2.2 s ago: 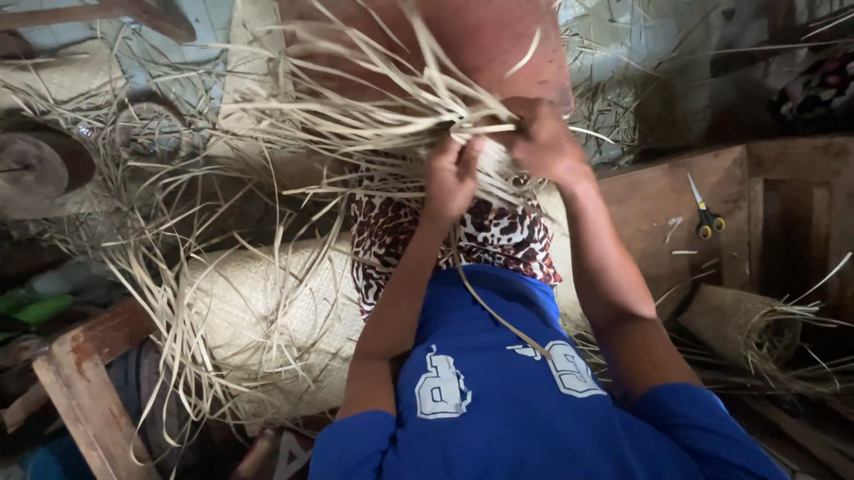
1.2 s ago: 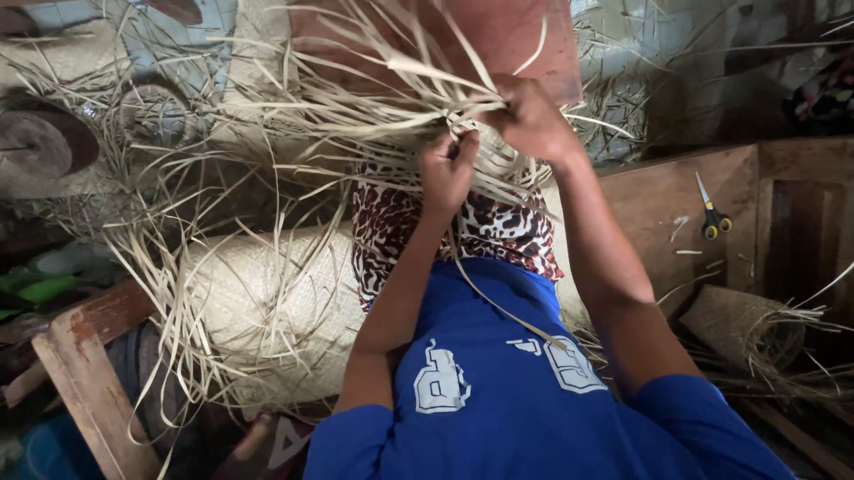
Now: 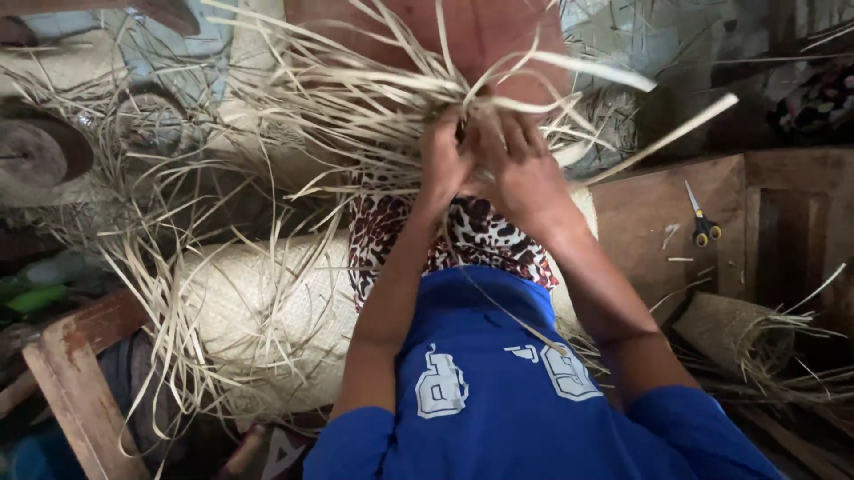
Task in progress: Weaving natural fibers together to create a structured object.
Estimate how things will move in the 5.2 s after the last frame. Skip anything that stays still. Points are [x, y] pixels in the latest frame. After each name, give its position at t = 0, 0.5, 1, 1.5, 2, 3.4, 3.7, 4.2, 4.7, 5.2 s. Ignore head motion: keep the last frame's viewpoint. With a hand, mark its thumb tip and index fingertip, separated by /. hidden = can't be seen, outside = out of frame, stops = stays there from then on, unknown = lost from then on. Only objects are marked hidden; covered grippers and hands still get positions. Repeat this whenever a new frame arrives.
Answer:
small half-woven straw basket with long loose strands: [480, 133] [472, 137] [466, 140] [470, 143] [451, 118] [450, 140] [460, 121] [480, 117] [466, 107] [460, 109]
left hand: [473, 112]/[469, 126] [423, 77]/[426, 86] [423, 174]/[418, 176] [469, 123]/[461, 148] [442, 101]/[425, 106] [425, 104]/[431, 126] [449, 90]/[445, 96] [479, 116]/[463, 113] [350, 127]/[362, 114] [426, 143]/[428, 123]
right hand: [462, 175]/[480, 119] [505, 179]/[506, 133] [483, 173]/[512, 122] [472, 182]/[486, 138] [490, 138]/[478, 138] [470, 119]/[438, 128] [489, 167]/[525, 129] [452, 171]/[505, 85] [447, 149]/[490, 60] [441, 151]/[488, 71]

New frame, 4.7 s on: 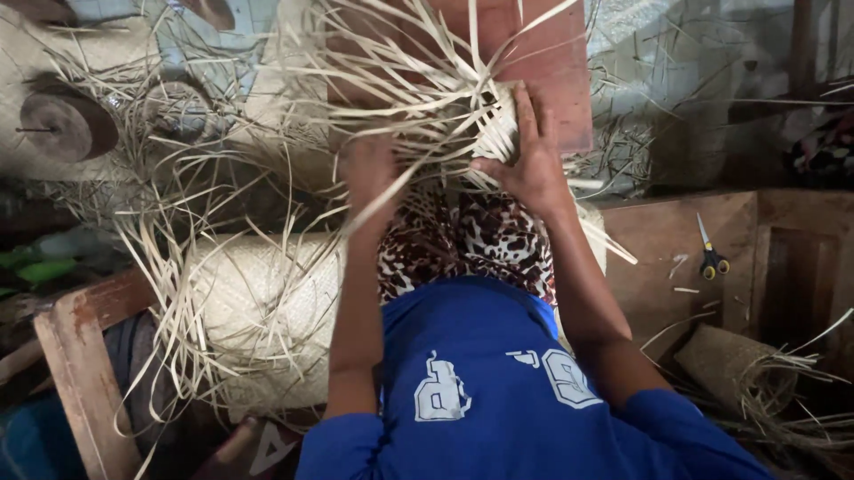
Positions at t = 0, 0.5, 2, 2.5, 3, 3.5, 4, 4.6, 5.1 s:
small half-woven straw basket with long loose strands: [494, 125] [488, 127] [495, 148] [479, 153] [471, 153] [486, 161] [514, 128] [501, 125] [493, 131]
left hand: [382, 135]/[393, 123] [453, 156]/[456, 137] [479, 120]/[471, 116] [402, 122]/[401, 134] [441, 168]/[442, 182] [454, 178]/[457, 185] [472, 148]/[474, 137] [477, 145]/[481, 142] [484, 153]/[489, 143]
right hand: [471, 164]/[521, 84] [464, 165]/[518, 93] [444, 244]/[424, 228] [475, 179]/[478, 129] [470, 191]/[471, 154] [482, 192]/[516, 130] [506, 169]/[536, 88] [529, 122]/[530, 101] [468, 128]/[469, 137]

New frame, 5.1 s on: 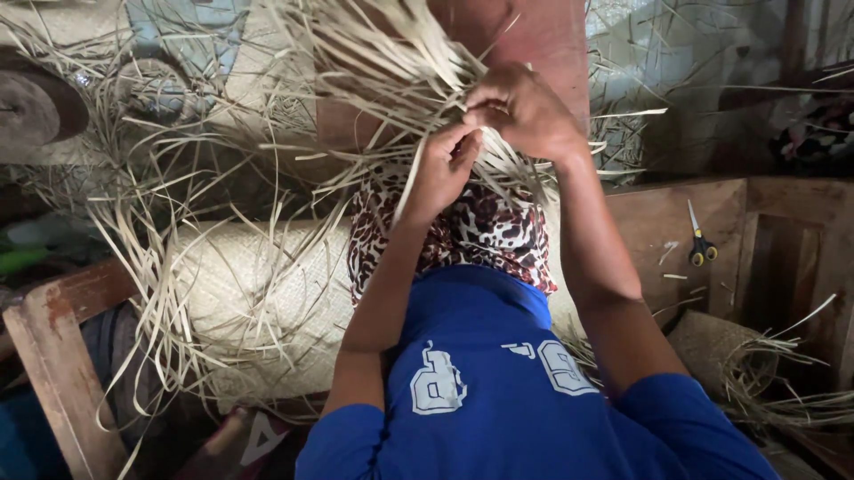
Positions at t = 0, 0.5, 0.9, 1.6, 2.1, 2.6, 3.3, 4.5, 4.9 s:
small half-woven straw basket with long loose strands: [491, 115] [502, 105] [505, 106] [499, 121] [504, 122] [503, 120] [507, 118] [512, 135] [510, 129]
left hand: [481, 138]/[485, 127] [479, 136]/[483, 128] [479, 125]/[482, 120] [485, 131]/[481, 146] [492, 136]/[497, 133] [482, 134]/[487, 128] [488, 127]/[491, 128] [503, 144]/[506, 150] [499, 139]/[495, 129]
right hand: [465, 111]/[466, 121] [498, 151]/[495, 142] [506, 150]/[515, 159] [483, 133]/[483, 122] [481, 117]/[471, 107] [511, 139]/[505, 133] [513, 141]/[532, 142] [507, 123]/[495, 118] [513, 159]/[517, 161]

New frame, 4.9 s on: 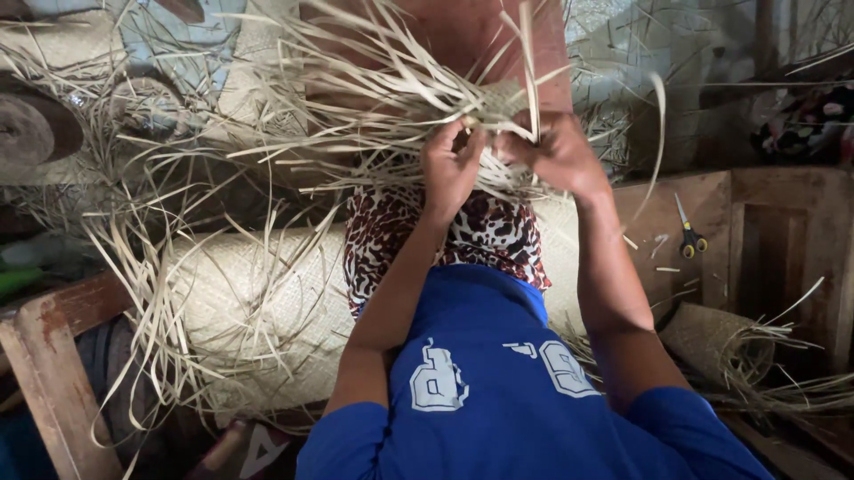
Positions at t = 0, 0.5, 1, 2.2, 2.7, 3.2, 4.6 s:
small half-woven straw basket with long loose strands: [494, 120] [502, 126] [501, 139] [497, 137] [500, 136] [497, 138] [530, 97]
left hand: [484, 131]/[480, 122] [487, 136]/[487, 128] [495, 142]/[493, 146] [485, 134]/[482, 144] [487, 145]/[488, 130] [494, 162]/[493, 150] [505, 89]/[514, 93]
right hand: [498, 147]/[502, 149] [510, 153]/[539, 179] [501, 126]/[496, 125] [512, 153]/[524, 127] [536, 219]/[518, 206] [488, 165]/[506, 157] [497, 148]/[573, 97]

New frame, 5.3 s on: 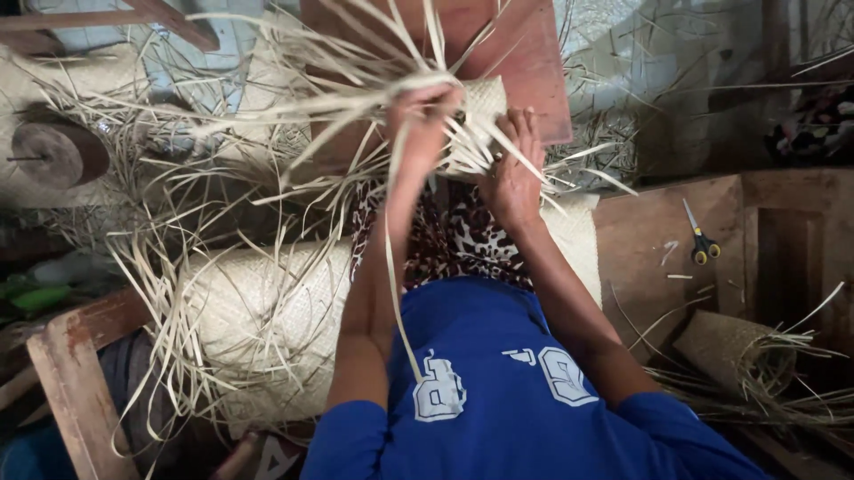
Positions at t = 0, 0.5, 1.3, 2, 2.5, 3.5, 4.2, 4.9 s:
small half-woven straw basket with long loose strands: [474, 120] [465, 113] [465, 114] [466, 125] [468, 128] [455, 134] stops
left hand: [443, 99]/[446, 103] [380, 143]/[384, 144] [461, 131]/[453, 121] [460, 134]/[454, 122] [456, 131]/[450, 115] [427, 119]/[438, 134] [395, 193]/[390, 206] [440, 170]/[444, 175]
right hand: [474, 174]/[503, 121] [446, 182]/[492, 108] [447, 180]/[487, 116] [457, 120]/[448, 123] [462, 130]/[462, 117] [462, 146]/[453, 127] [468, 160]/[442, 143] [465, 157]/[446, 141]

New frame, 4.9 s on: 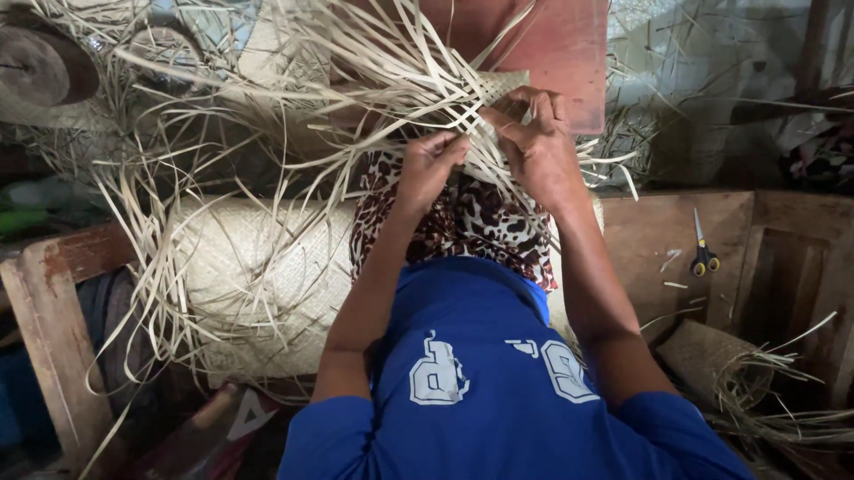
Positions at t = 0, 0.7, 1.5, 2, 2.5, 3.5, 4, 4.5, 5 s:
small half-woven straw basket with long loose strands: [486, 109] [489, 104] [496, 99] [497, 89] [495, 94] [498, 84] [494, 86] [495, 91] [486, 96]
left hand: [468, 142]/[471, 149] [476, 143]/[482, 142] [483, 141]/[488, 145] [477, 138]/[483, 143] [461, 124]/[469, 119] [478, 118]/[472, 109] [474, 115]/[479, 106] [484, 134]/[484, 130] [481, 120]/[486, 110]
right hand: [498, 132]/[483, 112] [456, 115]/[457, 127] [460, 110]/[456, 122] [483, 126]/[478, 129] [506, 131]/[500, 121] [499, 133]/[497, 127] [490, 121]/[502, 111] [460, 138]/[453, 126] [478, 110]/[462, 98]

